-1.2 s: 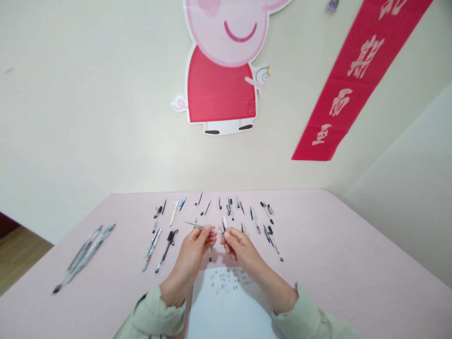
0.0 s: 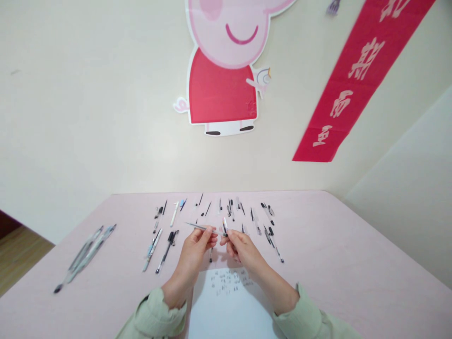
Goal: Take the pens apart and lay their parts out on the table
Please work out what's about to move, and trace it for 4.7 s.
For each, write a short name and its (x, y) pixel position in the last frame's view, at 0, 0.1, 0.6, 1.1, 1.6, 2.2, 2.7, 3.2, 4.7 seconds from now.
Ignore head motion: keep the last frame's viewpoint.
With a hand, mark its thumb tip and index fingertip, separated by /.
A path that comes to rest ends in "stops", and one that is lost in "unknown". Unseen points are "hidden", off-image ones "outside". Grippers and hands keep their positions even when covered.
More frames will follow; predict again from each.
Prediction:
clear pen barrel: (201, 227) (201, 227) (200, 227) (201, 228) (201, 228) (200, 227) (190, 224) (217, 251) (257, 235)
thin black-and-clear ink refill: hidden hidden hidden hidden hidden hidden (211, 229) (203, 226) (253, 220)
left hand: (212, 227)/(214, 230) (212, 227)/(214, 230) (212, 227)/(214, 231) (212, 227)/(214, 231) (212, 227)/(214, 230) (208, 225)/(211, 230) (195, 220)/(199, 225) (210, 226)/(215, 228) (232, 252)/(234, 256)
right hand: (227, 229)/(223, 243) (225, 231)/(224, 243) (223, 235)/(226, 238) (226, 231)/(223, 243) (222, 235)/(227, 240) (227, 236)/(228, 235) (231, 233)/(234, 239) (226, 236)/(229, 242) (252, 223)/(249, 220)

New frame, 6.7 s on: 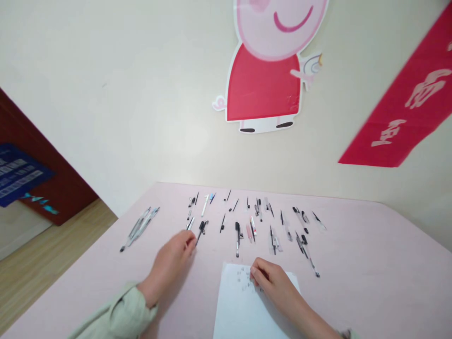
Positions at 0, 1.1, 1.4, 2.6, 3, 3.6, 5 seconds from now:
translucent grey pen (barrel): (139, 222) (256, 267) (258, 261) (261, 262) (260, 263) (262, 262) (248, 266)
left hand: (193, 241)/(194, 248) (249, 270)/(248, 269) (244, 266)/(242, 269) (242, 258)/(237, 275) (246, 263)/(239, 275) (247, 264)/(244, 278) (252, 270)/(249, 281)
right hand: (253, 268)/(257, 282) (274, 252)/(265, 257) (279, 252)/(269, 255) (279, 252)/(269, 255) (278, 253)/(269, 255) (278, 253)/(268, 256) (275, 256)/(261, 261)

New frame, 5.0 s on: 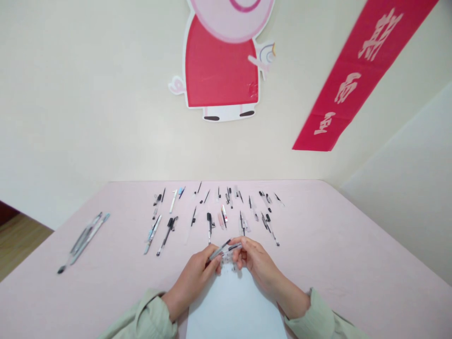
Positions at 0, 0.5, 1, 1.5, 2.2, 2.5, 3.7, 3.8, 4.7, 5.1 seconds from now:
translucent grey pen (barrel): (215, 252) (216, 251) (215, 250) (215, 249) (218, 253) (216, 248) (229, 265) (231, 264) hidden hidden
black ink refill: (225, 244) (224, 241) (222, 240) (222, 238) (231, 242) (230, 250) (236, 253) (240, 249) (290, 217) (285, 218)
left hand: (222, 255)/(220, 266) (226, 254)/(229, 263) (223, 252)/(227, 255) (222, 251)/(227, 257) (221, 250)/(230, 264) (217, 246)/(227, 256) (228, 271)/(231, 250) (227, 274)/(230, 250) (226, 262)/(231, 257) (226, 263)/(231, 262)
right hand: (242, 238)/(230, 245) (247, 236)/(230, 245) (248, 234)/(239, 238) (244, 236)/(239, 238) (244, 232)/(239, 235) (246, 232)/(242, 237) (229, 252)/(226, 253) (230, 251)/(225, 252) (285, 221)/(282, 223) (285, 224)/(284, 220)

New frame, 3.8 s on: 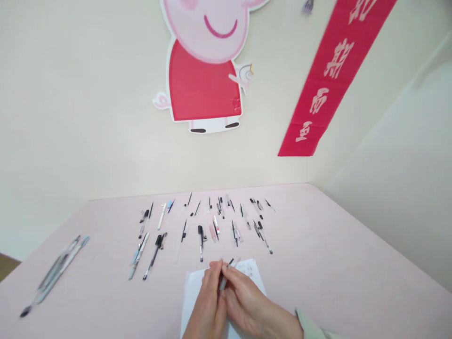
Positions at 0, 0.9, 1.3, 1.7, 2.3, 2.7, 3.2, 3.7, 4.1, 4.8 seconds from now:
translucent grey pen (barrel): (224, 281) hidden hidden (292, 239) (288, 237) (282, 235) stops
black ink refill: (228, 266) (277, 224) (272, 227) stops
left hand: (221, 291)/(224, 264) (218, 279)/(224, 273) (219, 279)/(224, 278) (220, 277)/(224, 278) (220, 277)/(224, 278) (221, 278)/(225, 281) stops
right hand: (222, 266)/(217, 267) (276, 228)/(274, 230) (277, 231)/(276, 226) (292, 242)/(292, 234) (293, 241)/(291, 238) (291, 232)/(288, 229) (282, 236)/(281, 229) (268, 224)/(267, 226) (281, 221)/(277, 222) (281, 221)/(281, 224)

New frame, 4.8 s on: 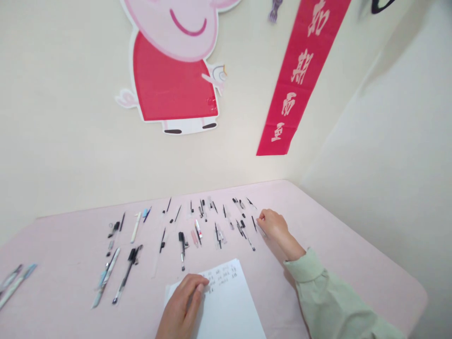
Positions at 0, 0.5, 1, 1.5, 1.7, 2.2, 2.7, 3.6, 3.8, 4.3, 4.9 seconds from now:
white pen (barrel): (14, 287) (14, 287) (14, 287) (12, 297) (27, 302) (185, 284) (187, 281) (186, 314) (184, 318) (185, 309) (184, 309)
light blue pen cap: (30, 271) (30, 271) (30, 271) (35, 275) (59, 274) (198, 252) (196, 265) hidden hidden hidden hidden
left hand: (204, 286)/(209, 289) (202, 286)/(210, 290) (148, 286)/(159, 284) (20, 302)/(11, 304) (34, 297)/(29, 303) (196, 272)/(197, 283) (199, 271)/(200, 293) (192, 271)/(198, 269) (194, 272)/(200, 272) (202, 274)/(201, 286) (198, 271)/(203, 283)
right hand: (262, 218)/(263, 221) (240, 237)/(239, 242) (201, 288)/(197, 292) (201, 288)/(198, 296) (202, 287)/(199, 297) (201, 251)/(193, 261) (196, 263)/(187, 281) (198, 276)/(192, 266) (203, 268)/(198, 263) (199, 259)/(204, 263) (198, 260)/(196, 265)

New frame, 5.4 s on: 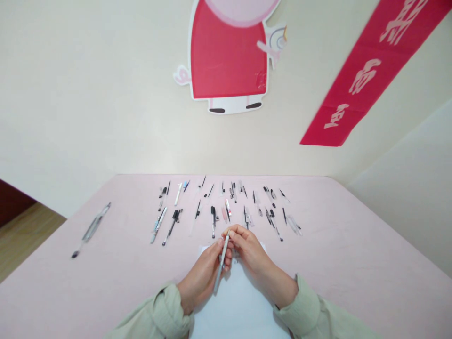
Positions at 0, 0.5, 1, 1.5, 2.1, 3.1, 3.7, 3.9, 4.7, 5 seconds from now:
white pen (barrel): (222, 264) (222, 267) (223, 241) (224, 230) (223, 224) (227, 219) (216, 258) (182, 232) (147, 210) (147, 210)
light blue pen cap: hidden hidden hidden hidden hidden (185, 229) hidden hidden (138, 213) (138, 212)
long ink refill with clear end: hidden hidden hidden hidden (207, 220) (196, 232) (210, 274) (176, 249) hidden hidden
left hand: (225, 238)/(231, 250) (227, 241)/(232, 251) (222, 234)/(222, 237) (211, 223)/(210, 222) (198, 217)/(199, 222) (188, 218)/(189, 221) (215, 229)/(217, 237) (184, 213)/(184, 219) (146, 214)/(140, 206) (143, 216)/(137, 210)
right hand: (228, 232)/(225, 236) (228, 232)/(226, 237) (222, 239)/(222, 243) (229, 232)/(228, 239) (235, 228)/(240, 231) (236, 223)/(241, 231) (218, 245)/(222, 259) (216, 251)/(221, 261) (217, 255)/(219, 262) (217, 255)/(219, 262)

